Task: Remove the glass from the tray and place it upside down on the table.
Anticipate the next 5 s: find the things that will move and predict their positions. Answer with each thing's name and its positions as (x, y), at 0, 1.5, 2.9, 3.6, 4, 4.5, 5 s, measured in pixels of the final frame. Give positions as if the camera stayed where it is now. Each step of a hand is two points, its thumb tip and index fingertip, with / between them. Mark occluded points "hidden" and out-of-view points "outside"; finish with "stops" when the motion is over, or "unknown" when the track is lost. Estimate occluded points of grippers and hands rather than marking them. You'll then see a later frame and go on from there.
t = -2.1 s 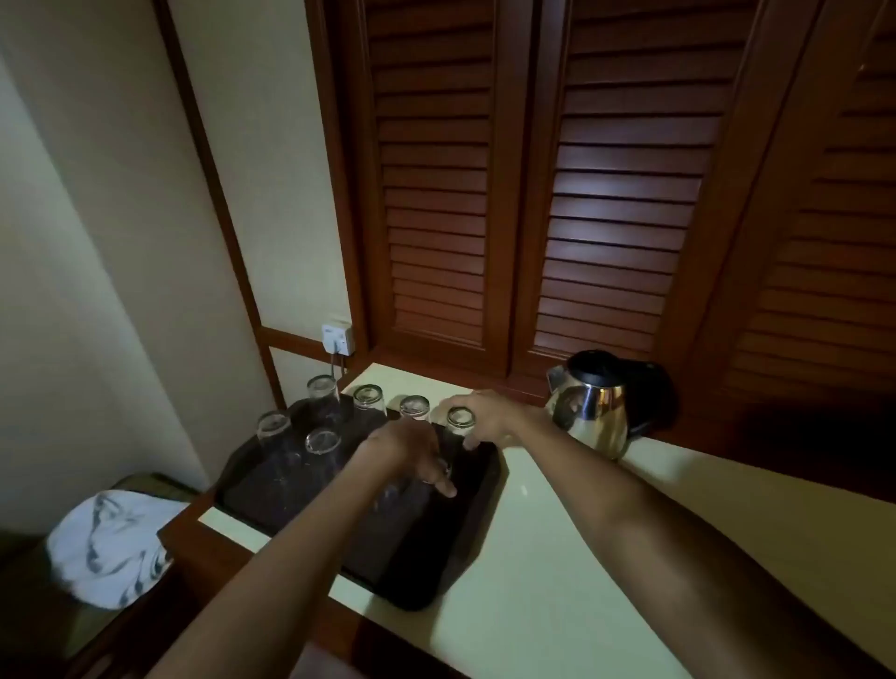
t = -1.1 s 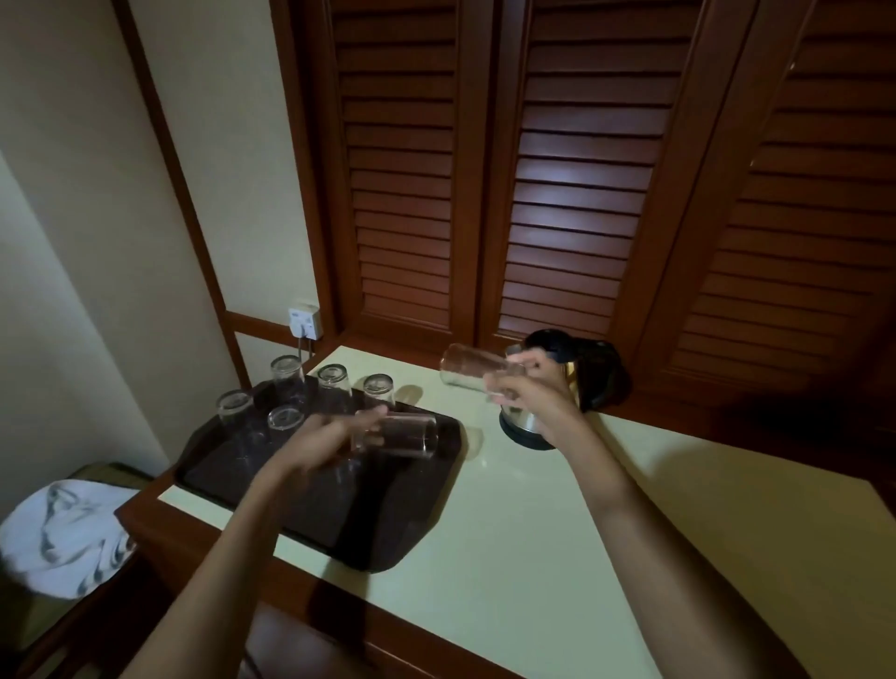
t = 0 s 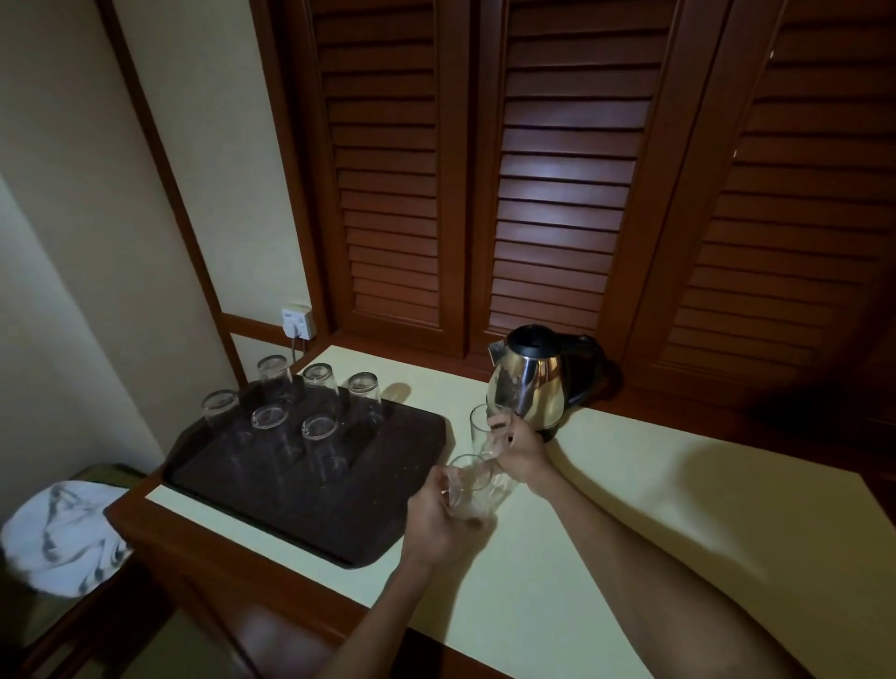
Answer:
clear drinking glass: (365, 398) (363, 406) (426, 352) (582, 430) (569, 446) (569, 451) (566, 444)
clear drinking glass: (323, 447) (322, 452) (337, 374) (563, 492) (556, 507) (555, 513) (557, 532)
left hand: (489, 522)/(464, 491) (333, 439)/(331, 412) (353, 390)/(352, 377) (592, 542)/(565, 489) (590, 547)/(562, 511) (566, 546)/(558, 506) (380, 417)/(389, 398)
right hand: (482, 475)/(488, 432) (368, 407)/(348, 390) (409, 361)/(417, 355) (565, 469)/(573, 427) (565, 482)/(562, 441) (574, 495)/(566, 457) (456, 394)/(443, 381)

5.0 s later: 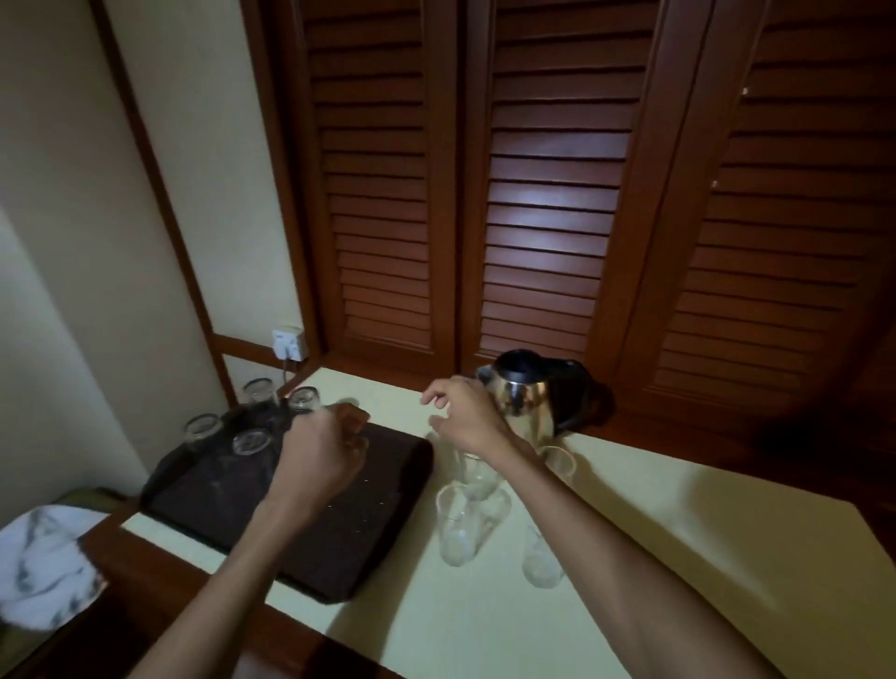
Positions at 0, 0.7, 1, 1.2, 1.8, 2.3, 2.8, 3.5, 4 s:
clear drinking glass: (305, 403) (297, 419) (296, 417) (310, 414) (325, 424) (354, 392) (358, 375) (667, 453) (635, 483)
clear drinking glass: (256, 461) (262, 465) (259, 466) (255, 470) (260, 456) (253, 400) (280, 374) (651, 515) (647, 566)
left hand: (357, 444)/(366, 425) (270, 445)/(257, 419) (268, 453)/(257, 429) (270, 453)/(260, 424) (269, 436)/(252, 414) (234, 399)/(247, 417) (273, 388)/(293, 388) (689, 580)/(652, 512) (688, 618)/(640, 569)
right hand: (437, 420)/(424, 406) (306, 408)/(275, 393) (300, 412)/(283, 400) (298, 419)/(290, 395) (313, 428)/(310, 404) (352, 390)/(363, 395) (337, 406)/(357, 378) (669, 492)/(670, 457) (631, 530)/(637, 482)

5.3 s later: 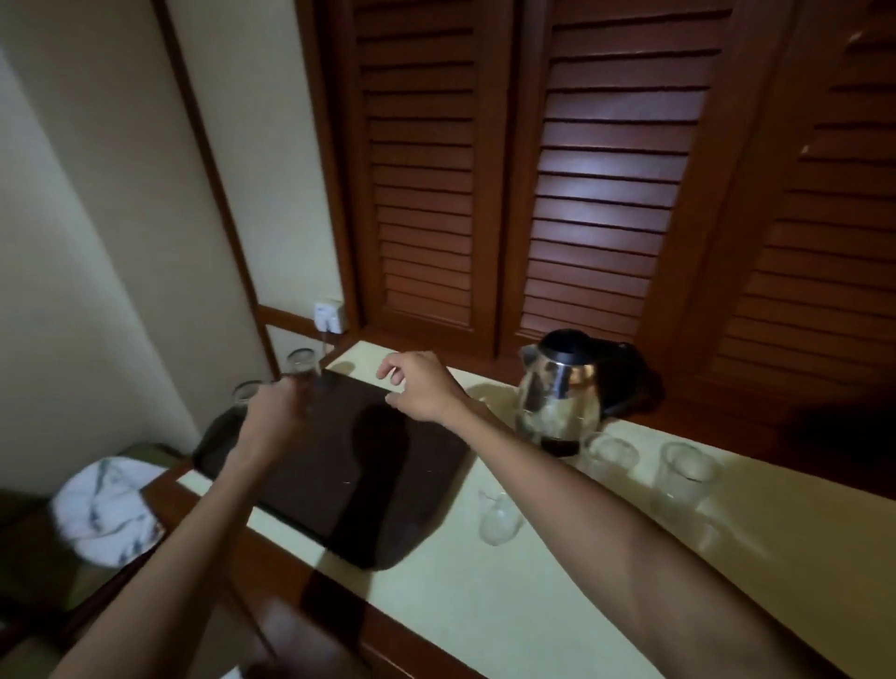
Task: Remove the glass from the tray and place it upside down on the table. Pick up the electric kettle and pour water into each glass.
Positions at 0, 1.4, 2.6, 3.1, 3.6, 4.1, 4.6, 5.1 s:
clear drinking glass: (304, 368) (326, 383) (451, 384) (625, 355) (829, 492) (801, 517) (788, 514) (788, 514)
clear drinking glass: (248, 398) (266, 414) (354, 369) (496, 375) (841, 573) (830, 609) (815, 603) (815, 603)
left hand: (310, 415)/(315, 407) (267, 404)/(270, 379) (350, 369)/(370, 372) (519, 407)/(505, 369) outside/(846, 572) (880, 653)/(815, 593) (814, 621)/(807, 553) (594, 348)/(605, 331)
right hand: (391, 401)/(381, 383) (314, 389)/(304, 358) (444, 364)/(445, 389) (606, 374)/(621, 335) (815, 525)/(837, 479) (781, 551)/(793, 496) (835, 549)/(812, 474) (680, 342)/(675, 353)

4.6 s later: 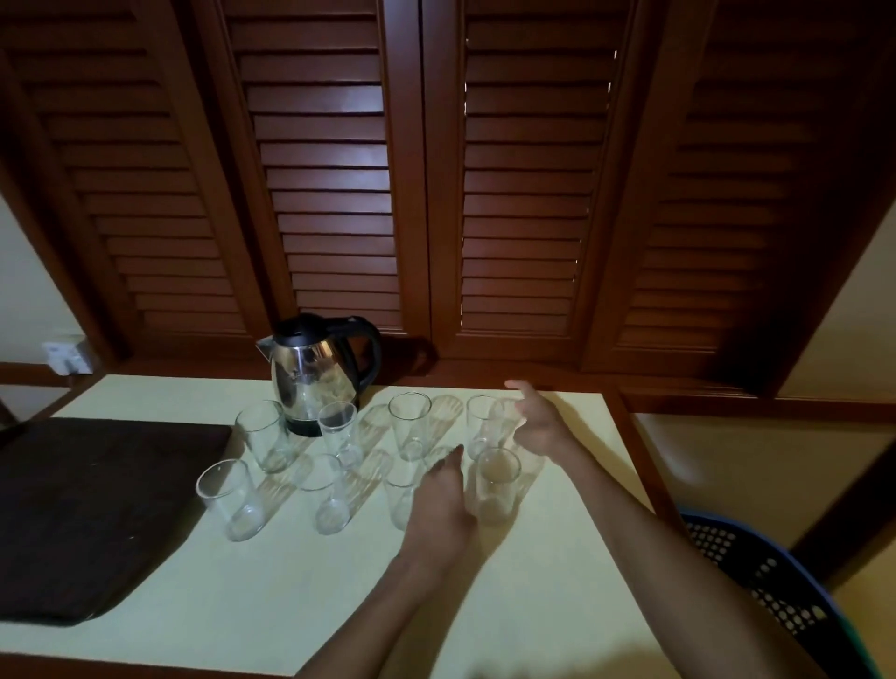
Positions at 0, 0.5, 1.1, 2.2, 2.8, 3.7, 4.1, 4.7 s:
steel electric kettle with black handle: (312, 371) (312, 371) (318, 378) (317, 333) (318, 283) (292, 516) (281, 526) (280, 537)
left hand: (467, 499)/(469, 449) (289, 325)/(307, 307) (310, 304)/(311, 322) (313, 262)/(323, 272) (305, 177)/(327, 182) (228, 426)/(281, 402) (217, 436)/(264, 421) (229, 440)/(274, 426)
right hand: (519, 440)/(504, 388) (369, 304)/(376, 315) (331, 302)/(343, 335) (333, 265)/(342, 288) (342, 172)/(381, 212) (283, 395)/(335, 414) (265, 416)/(297, 476) (238, 429)/(285, 481)

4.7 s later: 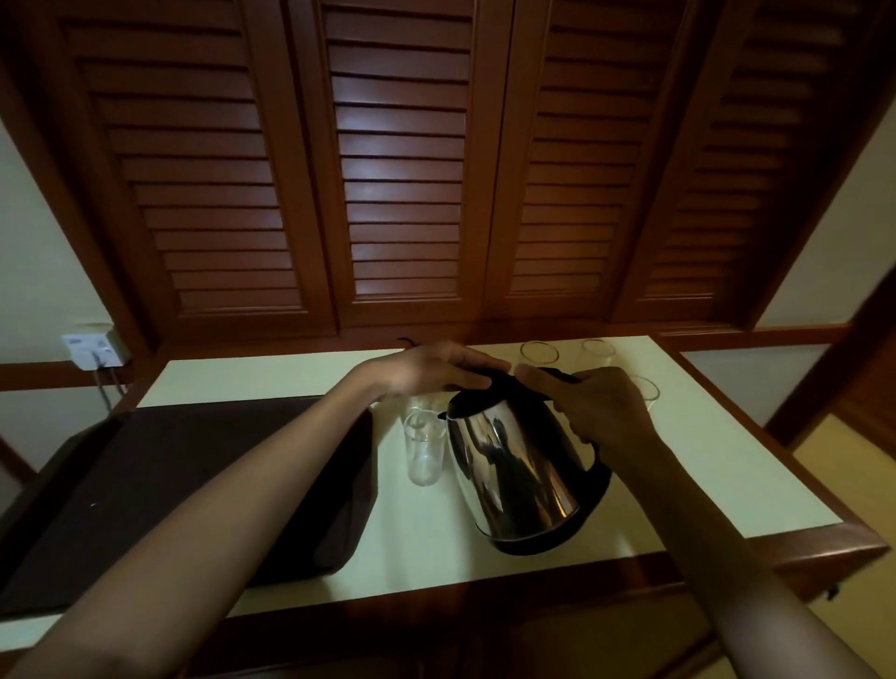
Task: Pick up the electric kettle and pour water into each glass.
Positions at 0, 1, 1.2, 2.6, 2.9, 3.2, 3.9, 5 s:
steel electric kettle with black handle: (515, 462) (509, 465) (509, 465) (516, 469) (547, 465) (581, 467) stops
left hand: (478, 381)/(500, 368) (470, 380)/(496, 364) (468, 381)/(497, 363) (497, 386)/(517, 371) (540, 378)/(559, 364) (571, 379)/(591, 364) (561, 373)/(585, 364) (555, 373)/(584, 365)
right hand: (526, 363)/(553, 404) (510, 365)/(543, 403) (512, 364)/(542, 402) (542, 388)/(562, 422) (590, 391)/(601, 423) (617, 387)/(634, 427) (604, 375)/(622, 412) (592, 369)/(615, 404)

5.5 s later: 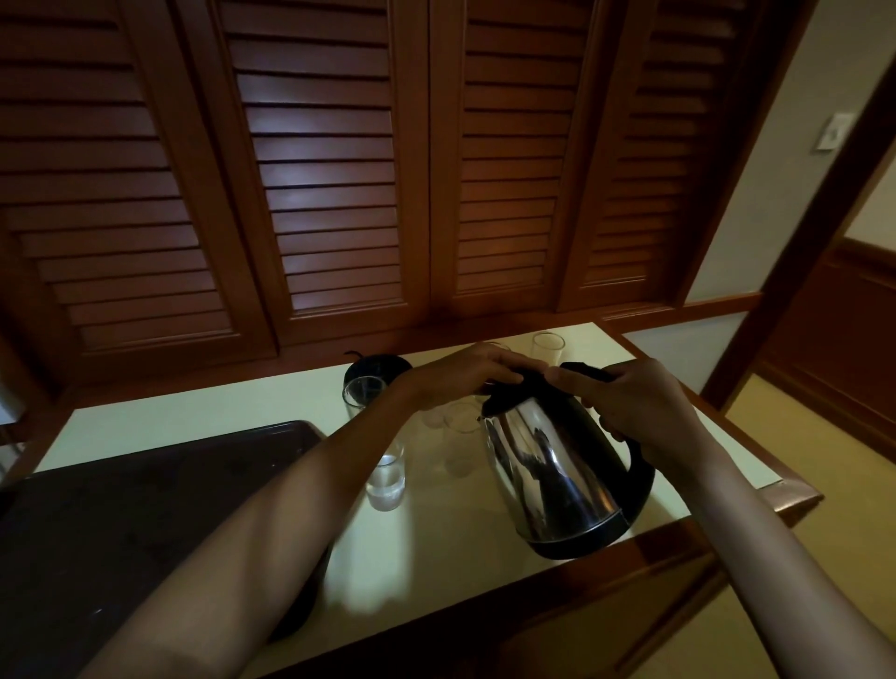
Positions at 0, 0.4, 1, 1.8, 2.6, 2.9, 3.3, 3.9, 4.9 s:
steel electric kettle with black handle: (553, 465) (554, 464) (555, 464) (566, 469) (640, 444) (638, 431) (630, 427) (634, 425) (634, 421)
left hand: (513, 376)/(542, 362) (514, 375)/(546, 359) (517, 373)/(548, 359) (544, 378)/(561, 369) (610, 355)/(631, 348) (601, 350)/(620, 341) (594, 347)/(604, 339) stops
right hand: (553, 370)/(576, 402) (554, 368)/(578, 400) (555, 364)/(580, 400) (585, 389)/(601, 423) (663, 359)/(677, 390) (655, 343)/(668, 374) (638, 333)/(653, 367) (633, 332)/(652, 360) (625, 330)/(650, 358)

